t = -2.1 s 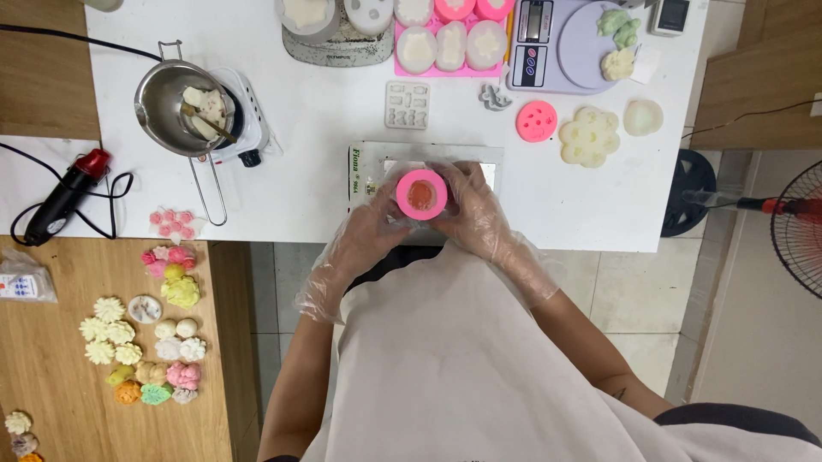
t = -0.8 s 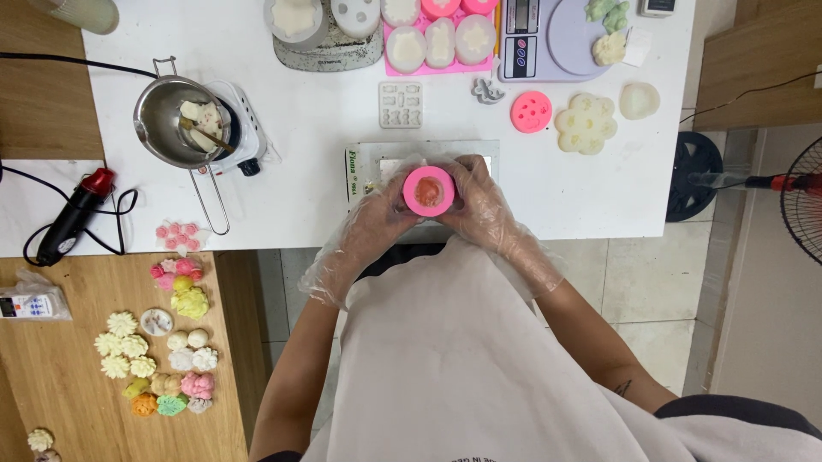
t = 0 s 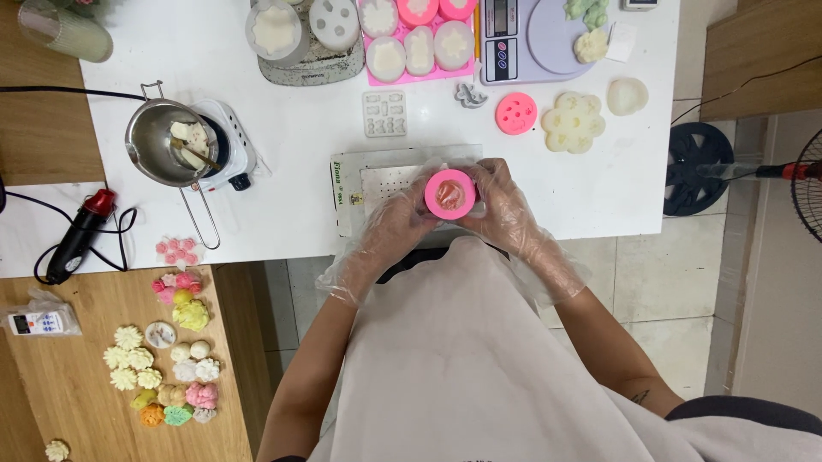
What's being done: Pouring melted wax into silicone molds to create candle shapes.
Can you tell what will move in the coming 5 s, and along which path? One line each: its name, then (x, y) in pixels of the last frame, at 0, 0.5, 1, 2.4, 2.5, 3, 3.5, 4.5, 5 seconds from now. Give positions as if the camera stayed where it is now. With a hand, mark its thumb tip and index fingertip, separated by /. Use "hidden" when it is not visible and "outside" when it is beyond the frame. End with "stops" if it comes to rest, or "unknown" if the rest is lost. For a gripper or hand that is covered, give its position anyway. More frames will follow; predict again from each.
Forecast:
pink cylindrical silicone mold: (450, 194) (458, 190) (486, 183) (522, 161) stops
left hand: (437, 222)/(436, 167) (446, 218)/(438, 162) (462, 219)/(441, 164) (455, 234)/(423, 182) (454, 234)/(424, 182) (455, 230)/(424, 176) (453, 230)/(418, 179) (454, 225)/(420, 176) (452, 227)/(428, 195)
right hand: (453, 220)/(462, 170) (459, 217)/(466, 166) (514, 176)/(513, 137) (516, 96)/(512, 78) (517, 96)/(514, 80) (523, 85)/(524, 78) (618, 33)/(627, 46) (779, 97)/(809, 67) (766, 63)/(776, 48)

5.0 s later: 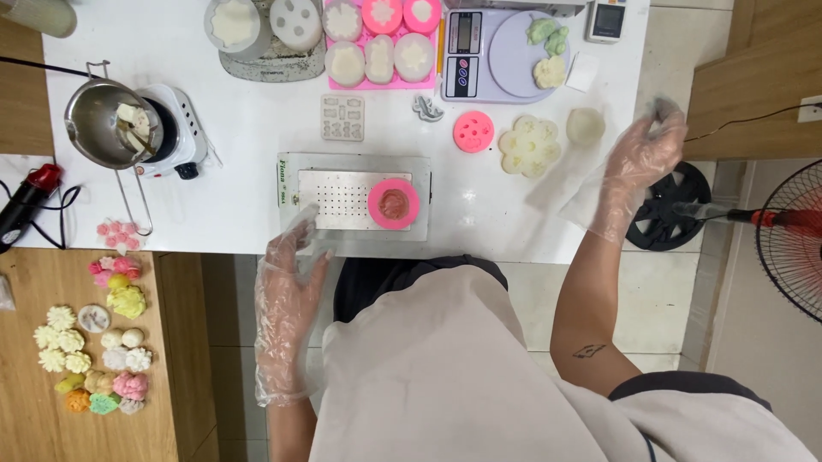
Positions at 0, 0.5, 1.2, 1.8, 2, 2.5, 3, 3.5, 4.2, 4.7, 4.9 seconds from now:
translucent flower-shaped multi-cavity mold: (529, 145) (529, 145) (516, 132) (505, 145) (478, 117) (274, 190) (274, 199) (276, 224) (313, 195) (301, 198) (299, 201)
left hand: (330, 256)/(306, 222) (324, 260)/(304, 227) (323, 262)/(301, 231) (314, 260)/(295, 230) (305, 258)/(285, 225) (293, 218)/(272, 175) (310, 228)/(285, 187) (343, 224)/(314, 193) (331, 208)/(307, 195) (323, 215)/(299, 190) (320, 218)/(296, 191)
right hand: (650, 114)/(658, 101) (550, 134)/(565, 108) (493, 157)/(546, 103) (526, 128)/(544, 127) (519, 97)/(526, 90) (350, 140)/(337, 114) (351, 147)/(331, 115) (317, 163)/(305, 142) (420, 87)/(429, 43) (315, 138)/(332, 129) (316, 112)/(343, 110)

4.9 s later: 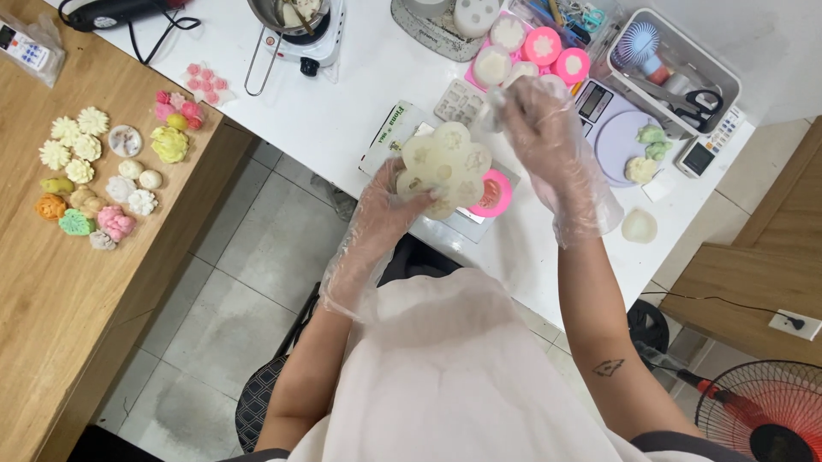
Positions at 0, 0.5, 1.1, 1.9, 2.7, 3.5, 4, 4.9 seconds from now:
translucent flower-shaped multi-cavity mold: (444, 169) (450, 175) (409, 167) (420, 157) (483, 201) stops
steel melting pot with wire handle: (286, 10) (286, 10) (286, 10) (286, 10) (286, 10) (286, 10) (341, 64) (447, 98)
long gold spoon: (302, 18) (302, 18) (302, 18) (302, 18) (302, 18) (302, 18) (327, 51) (510, 78)
left hand: (436, 193)/(421, 161) (443, 201)/(429, 166) (408, 185)/(388, 161) (419, 189)/(371, 154) (535, 232)/(536, 212) (304, 116)/(326, 129) (334, 128)/(332, 147) (407, 178)/(398, 181)
right hand: (491, 109)/(511, 119) (476, 138)/(480, 133) (714, 113)/(702, 117) (670, 168)/(699, 145) (521, 81)/(596, 51) (370, 102)/(401, 88) (359, 80)/(366, 80) (554, 107)/(538, 104)

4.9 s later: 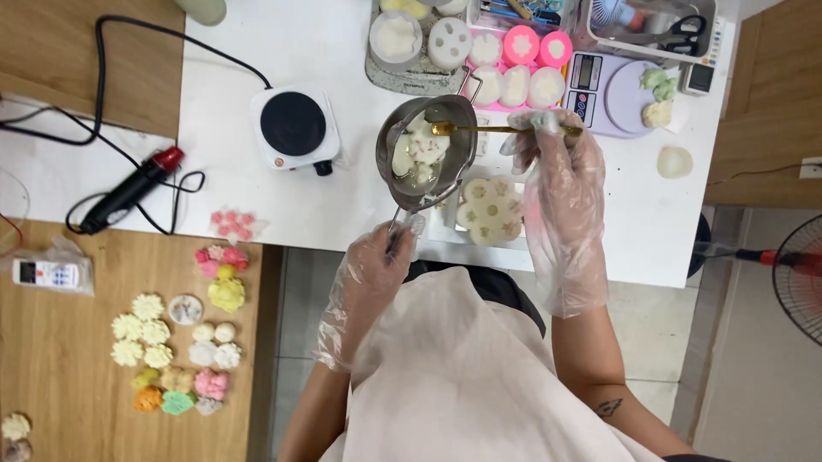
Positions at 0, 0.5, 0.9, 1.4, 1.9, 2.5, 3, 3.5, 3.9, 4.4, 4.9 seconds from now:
steel melting pot with wire handle: (425, 150) (454, 169) (441, 182) (449, 181) (452, 183) (457, 185) (459, 186) stops
long gold spoon: (495, 128) (552, 146) (515, 156) (496, 160) (504, 163) (518, 161) (512, 166) (517, 161) (496, 166) (528, 167) (531, 178)
left hand: (410, 234)/(401, 237) (458, 252)/(446, 257) (450, 260)/(440, 268) (454, 262)/(442, 269) (455, 264)/(443, 269) (455, 265)/(444, 273) (456, 267)/(446, 273) stops
right hand: (543, 123)/(523, 122) (608, 118)/(579, 122) (554, 126)/(542, 137) (522, 132)/(514, 141) (538, 135)/(523, 147) (554, 122)/(539, 147) (537, 129)/(525, 144) (544, 124)/(531, 143) (532, 139)/(511, 156) (573, 150)/(548, 159) (565, 145)/(547, 161)

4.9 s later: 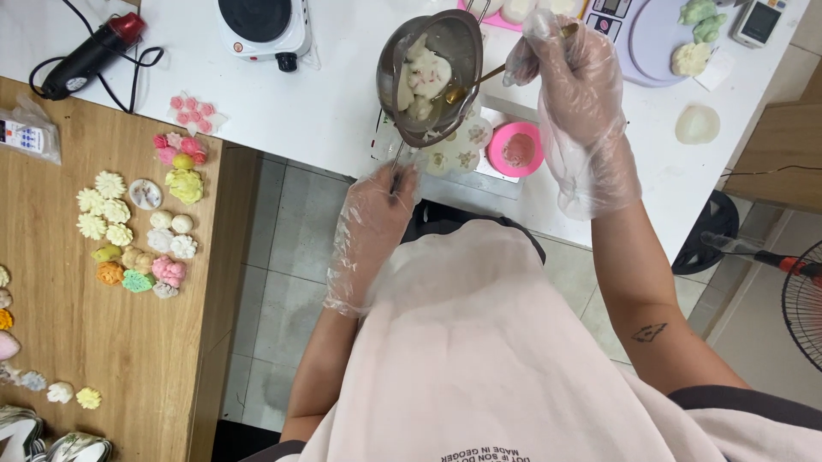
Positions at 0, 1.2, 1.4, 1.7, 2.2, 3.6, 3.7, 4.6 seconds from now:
long gold spoon: (498, 71) (493, 32) (481, 40) (493, 34) (517, 46) (489, 73) (487, 73) (510, 65)
right hand: (540, 28)/(521, 55) outside/(529, 21) (520, 20)/(501, 22) (543, 21)/(522, 26) (566, 26)/(542, 28) (526, 36)/(511, 63) (525, 36)/(510, 60) (558, 19)/(538, 46)

